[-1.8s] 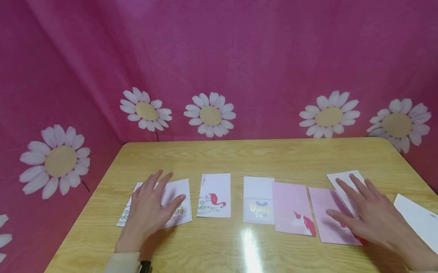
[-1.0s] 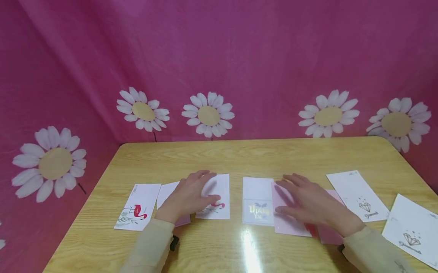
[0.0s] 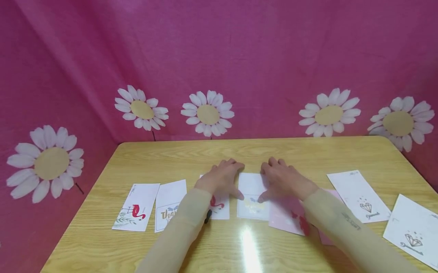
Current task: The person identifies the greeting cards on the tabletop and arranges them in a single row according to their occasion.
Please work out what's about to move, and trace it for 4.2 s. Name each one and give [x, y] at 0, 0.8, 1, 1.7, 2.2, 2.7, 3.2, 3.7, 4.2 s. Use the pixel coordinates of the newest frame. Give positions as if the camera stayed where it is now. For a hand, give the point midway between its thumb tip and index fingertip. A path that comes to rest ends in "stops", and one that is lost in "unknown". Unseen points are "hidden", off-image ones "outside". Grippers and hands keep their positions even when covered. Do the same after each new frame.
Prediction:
white thank-you card with gold lettering: [253, 196] [252, 193] [252, 193] [252, 189] [252, 186] [241, 175] [229, 171] [219, 170] [205, 167]
left hand: [246, 179] [244, 180] [244, 181] [245, 174] [246, 170] [231, 160] [218, 156] [210, 162] [196, 167]
right hand: [262, 186] [261, 181] [260, 181] [260, 180] [260, 178] [257, 163] [246, 168] [236, 165] [222, 163]

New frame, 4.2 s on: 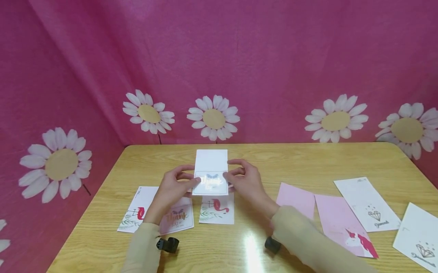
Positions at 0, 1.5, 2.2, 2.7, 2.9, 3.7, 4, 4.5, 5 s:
white thank-you card with gold lettering: [211, 171] [167, 162] [153, 161] [150, 162] [147, 163] stops
left hand: [202, 171] [162, 167] [150, 169] [146, 169] [143, 170] [139, 169] stops
right hand: [228, 167] [181, 176] [163, 179] [160, 181] [156, 180] [151, 180] [153, 178] [173, 178] [190, 185]

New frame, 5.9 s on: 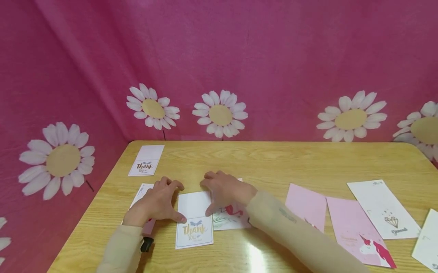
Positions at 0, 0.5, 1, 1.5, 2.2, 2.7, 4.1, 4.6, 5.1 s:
white thank-you card with gold lettering: [194, 218] [196, 215] [196, 215] [190, 205] [195, 190] [202, 178] [190, 165] [182, 164] [178, 160]
left hand: [189, 202] [190, 200] [190, 199] [184, 184] [184, 169] [191, 170] [183, 166] [176, 166] [168, 163]
right hand: [206, 197] [209, 199] [209, 198] [206, 185] [214, 181] [220, 171] [201, 172] [192, 167] [189, 164]

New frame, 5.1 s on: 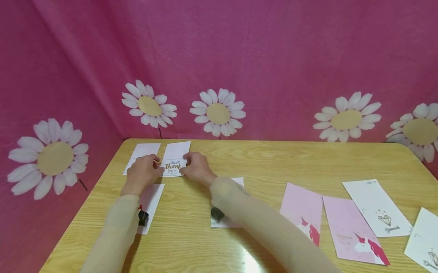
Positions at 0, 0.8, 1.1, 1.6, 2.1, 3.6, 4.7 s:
white flamingo card: [147, 206] [147, 206] [147, 206] [147, 206] [147, 206] [148, 208] [166, 196]
left hand: [165, 162] [158, 160] [160, 161] [160, 161] [160, 161] [160, 193] [159, 178]
right hand: [186, 163] [181, 162] [182, 166] [181, 167] [182, 169] [173, 189] [182, 168]

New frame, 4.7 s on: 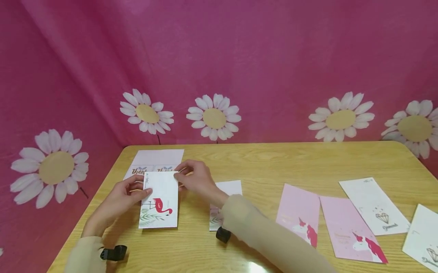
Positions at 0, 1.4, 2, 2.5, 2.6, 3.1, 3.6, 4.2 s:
white flamingo card: [160, 199] [196, 171] [198, 164] stops
left hand: [158, 182] [189, 174] [191, 168] stops
right hand: [180, 172] [212, 168] [211, 165] [210, 170] [210, 172] stops

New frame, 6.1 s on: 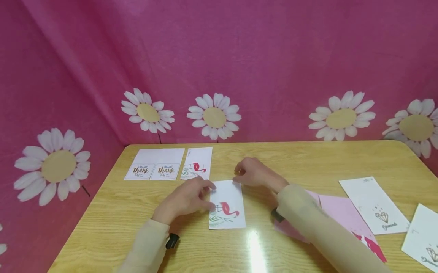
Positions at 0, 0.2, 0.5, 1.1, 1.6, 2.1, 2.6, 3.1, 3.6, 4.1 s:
white flamingo card: [227, 204] [227, 204] [227, 203] [227, 202] [229, 198] [231, 194] [232, 178] [233, 169] [229, 163] [228, 160]
left hand: [218, 196] [220, 202] [219, 206] [219, 205] [217, 193] [220, 187] [222, 175] [223, 166] [218, 159] [212, 155]
right hand: [237, 176] [239, 178] [239, 180] [240, 178] [243, 174] [249, 171] [251, 168] [250, 167] [244, 159] [243, 156]

